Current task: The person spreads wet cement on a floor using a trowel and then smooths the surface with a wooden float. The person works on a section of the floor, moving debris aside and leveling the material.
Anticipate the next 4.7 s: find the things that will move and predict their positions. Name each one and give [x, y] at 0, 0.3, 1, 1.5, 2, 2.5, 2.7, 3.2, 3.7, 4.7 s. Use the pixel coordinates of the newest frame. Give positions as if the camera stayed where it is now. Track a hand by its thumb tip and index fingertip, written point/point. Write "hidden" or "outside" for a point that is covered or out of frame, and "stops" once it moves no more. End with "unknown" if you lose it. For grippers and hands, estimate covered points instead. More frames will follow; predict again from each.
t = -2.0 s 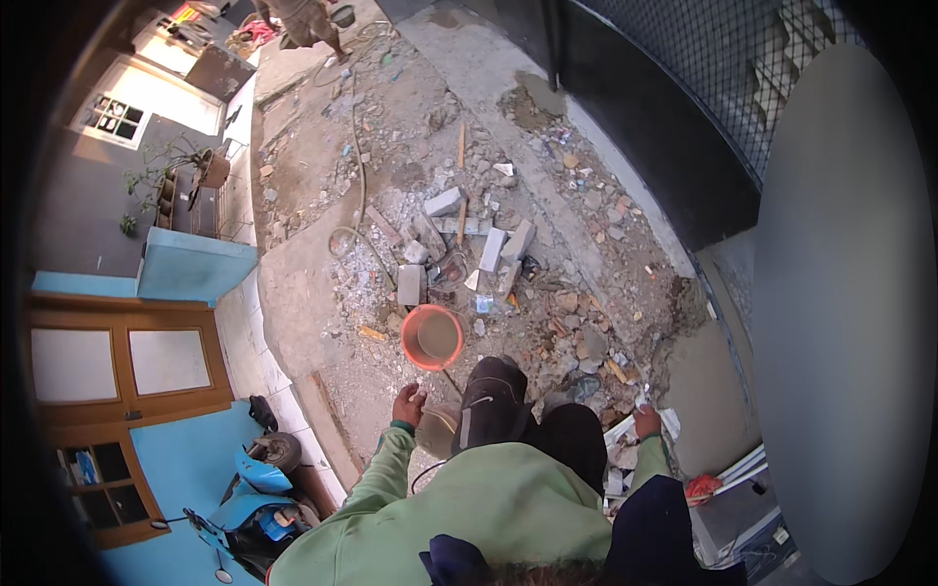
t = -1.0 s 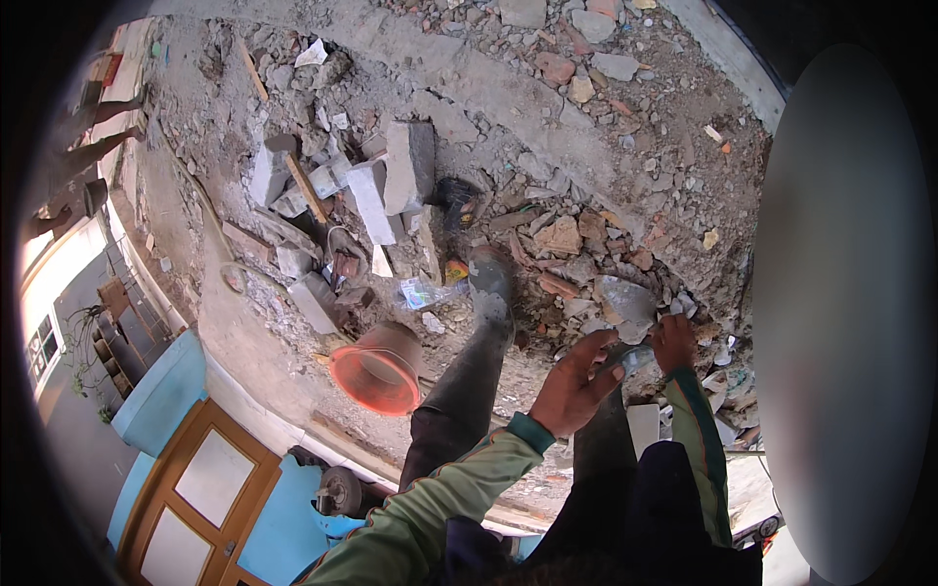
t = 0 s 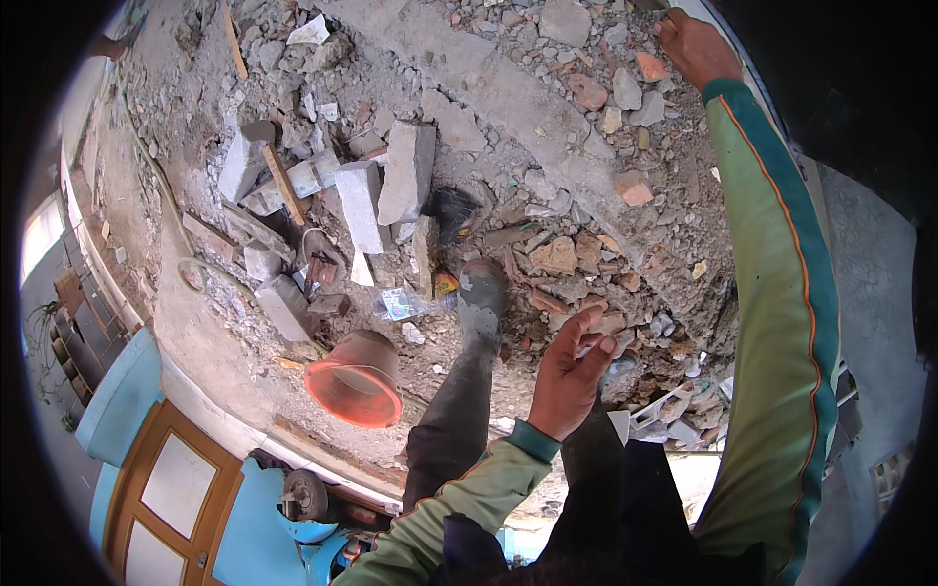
trowel with wooden handle: [654, 7] [647, 27] [640, 64] outside outside outside outside outside outside [313, 111]
angular gray-tan concrete chunk: [564, 22] [564, 22] [554, 28] [522, 20] [483, 13] stops
square brown stone: hidden hidden hidden hidden hidden hidden outside outside [392, 23] [331, 163]
left hand: [607, 342]/[597, 312] [601, 341]/[592, 312] [612, 340]/[604, 316] [592, 320]/[589, 295] [536, 294]/[539, 272] [502, 279]/[508, 258] [519, 272]/[525, 250] [519, 269]/[530, 253] [544, 284]/[551, 265] [490, 293]/[513, 283]
right hand: [662, 30]/[672, 23] [672, 82]/[679, 68] [668, 115]/[678, 106] outside outside outside outside outside outside [355, 136]/[356, 114]

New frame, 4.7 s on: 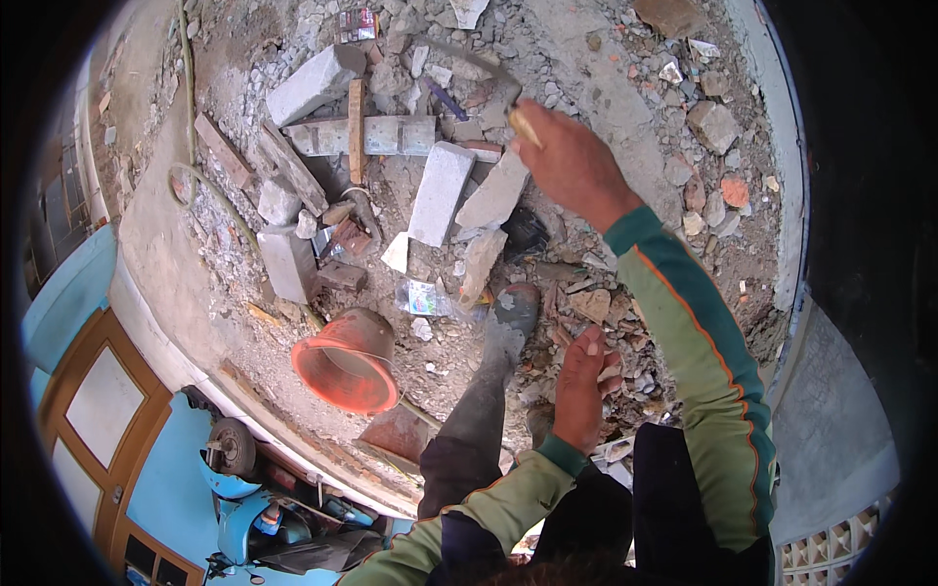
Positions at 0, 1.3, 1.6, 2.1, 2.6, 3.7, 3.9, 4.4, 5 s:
trowel with wooden handle: [487, 76] [761, 190] [707, 198] [682, 271] [571, 165] [688, 116] [692, 85] [675, 78] [594, 310]
angular gray-tan concrete chunk: [714, 126] [714, 126] [668, 170] [531, 258] stops
orange brick fragment: [734, 192] [734, 192] [734, 192] [618, 217] [465, 232] stops
left hand: [596, 343]/[599, 333] [601, 377]/[611, 369] [609, 386]/[617, 381] [604, 387]/[614, 382] [602, 384]/[611, 377] [591, 366]/[607, 360] [591, 363]/[606, 358] [567, 344]/[591, 343] [504, 313]/[502, 305]
right hand: [524, 132]/[529, 107] [764, 251]/[772, 226] [705, 250]/[712, 225] [693, 324]/[703, 299] [597, 218]/[599, 195] [690, 169]/[683, 168] [655, 139]/[680, 136] [637, 155]/[656, 145] [585, 392]/[595, 377]

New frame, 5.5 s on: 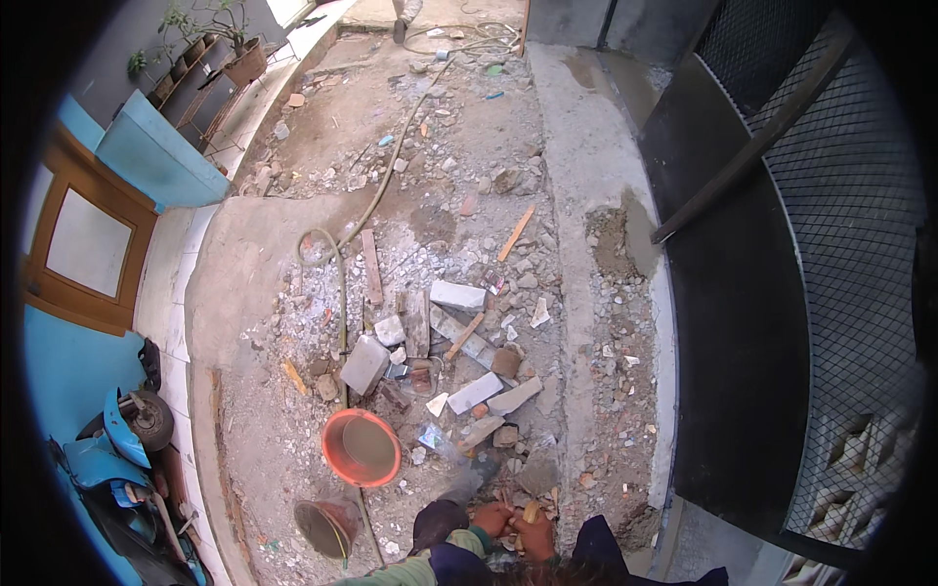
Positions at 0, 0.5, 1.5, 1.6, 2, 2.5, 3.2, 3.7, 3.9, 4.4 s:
trowel with wooden handle: [536, 481] [569, 529] [545, 533] [555, 516] [593, 408] [573, 421] [543, 482] [550, 519] [520, 527] [534, 568]
left hand: [509, 504]/[514, 509] [456, 400]/[448, 392] [505, 499]/[497, 493] [508, 493]/[500, 489] [522, 498]/[518, 497] [516, 485]/[514, 487] [518, 500]/[514, 501] [516, 507]/[510, 508] [511, 505]/[506, 506] [498, 535]/[497, 520]
right hand: [514, 517]/[519, 513] [544, 562]/[547, 562] [523, 556]/[517, 558] [533, 542]/[526, 543] [576, 435]/[584, 434] [565, 449]/[576, 438] [536, 497]/[548, 490] [532, 541]/[545, 533] [505, 555]/[517, 550] [509, 585]/[520, 582]

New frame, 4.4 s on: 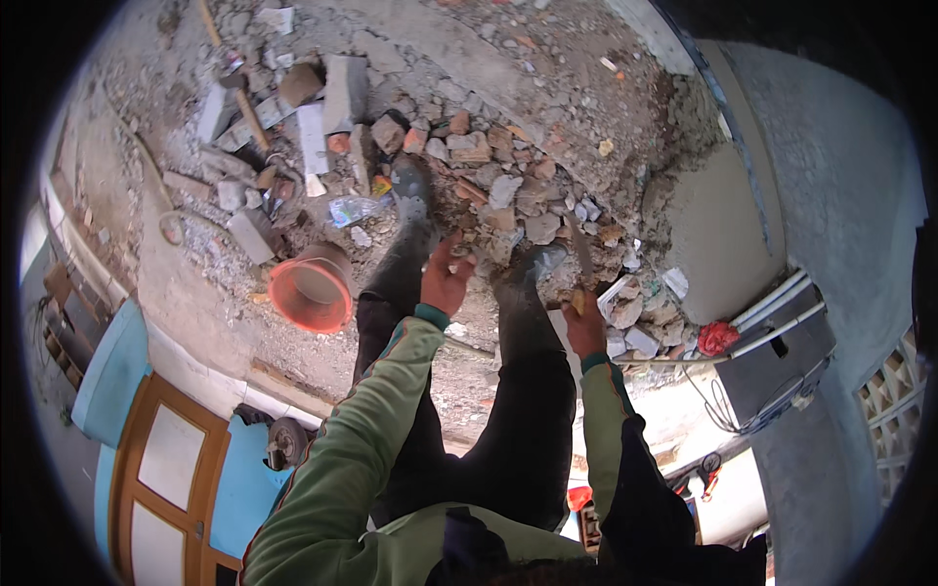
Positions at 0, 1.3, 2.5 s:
trowel with wooden handle: [582, 261] [299, 299] [301, 287]
cement-coated bucket with yellow handle: [378, 366] [378, 366] [399, 461]
left hand: [474, 261]/[461, 240] [447, 394]/[454, 390] [427, 483]/[428, 476]
right hand: [567, 305]/[582, 289] [320, 318]/[331, 311] [353, 293]/[361, 273]

